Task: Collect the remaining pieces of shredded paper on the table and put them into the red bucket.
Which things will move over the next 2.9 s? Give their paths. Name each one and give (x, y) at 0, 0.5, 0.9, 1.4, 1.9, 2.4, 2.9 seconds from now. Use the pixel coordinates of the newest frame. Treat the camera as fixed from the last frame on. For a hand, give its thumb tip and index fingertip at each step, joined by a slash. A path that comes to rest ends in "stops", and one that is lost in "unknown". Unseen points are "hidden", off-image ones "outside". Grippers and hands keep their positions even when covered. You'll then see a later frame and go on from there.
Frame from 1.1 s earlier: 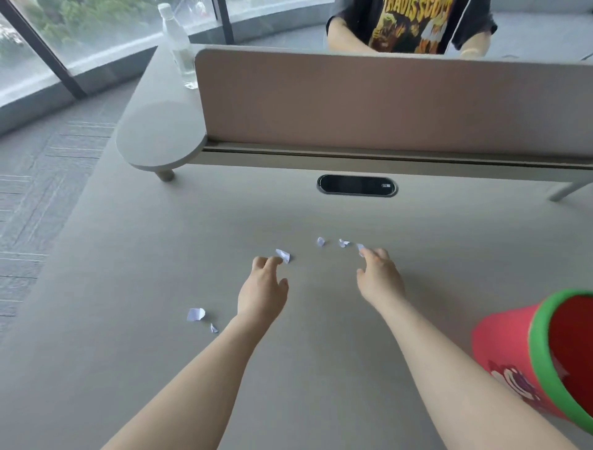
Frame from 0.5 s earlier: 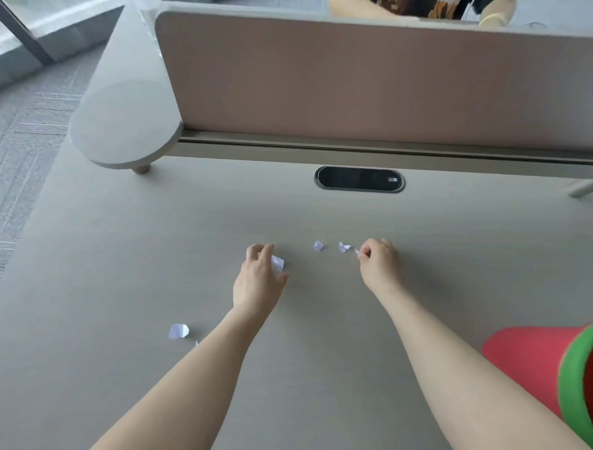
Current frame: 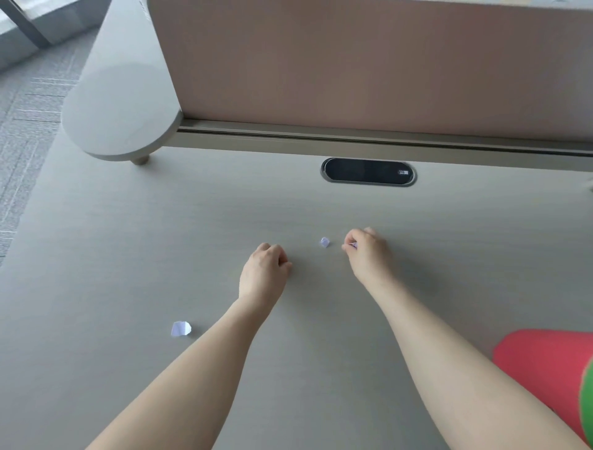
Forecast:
small crumpled paper scrap: (324, 242) (326, 243) (312, 270) (247, 331) hidden hidden hidden
large square paper scrap: (181, 328) (181, 328) (179, 329) (176, 330) (168, 334) (151, 342) (260, 322)
small triangular paper scrap: (201, 344) (201, 344) (201, 344) (201, 344) (206, 343) (254, 335) (312, 326)
left hand: (284, 262)/(282, 265) (241, 279)/(242, 275) (192, 313)/(187, 295) (186, 345)/(183, 325) (165, 336)/(169, 336) (150, 341)/(156, 341) (265, 322)/(268, 327)
right hand: (349, 245)/(350, 248) (324, 248)/(325, 234) (311, 272)/(307, 277) (246, 330)/(243, 334) (204, 345)/(203, 341) (203, 341)/(204, 345) (304, 326)/(302, 332)

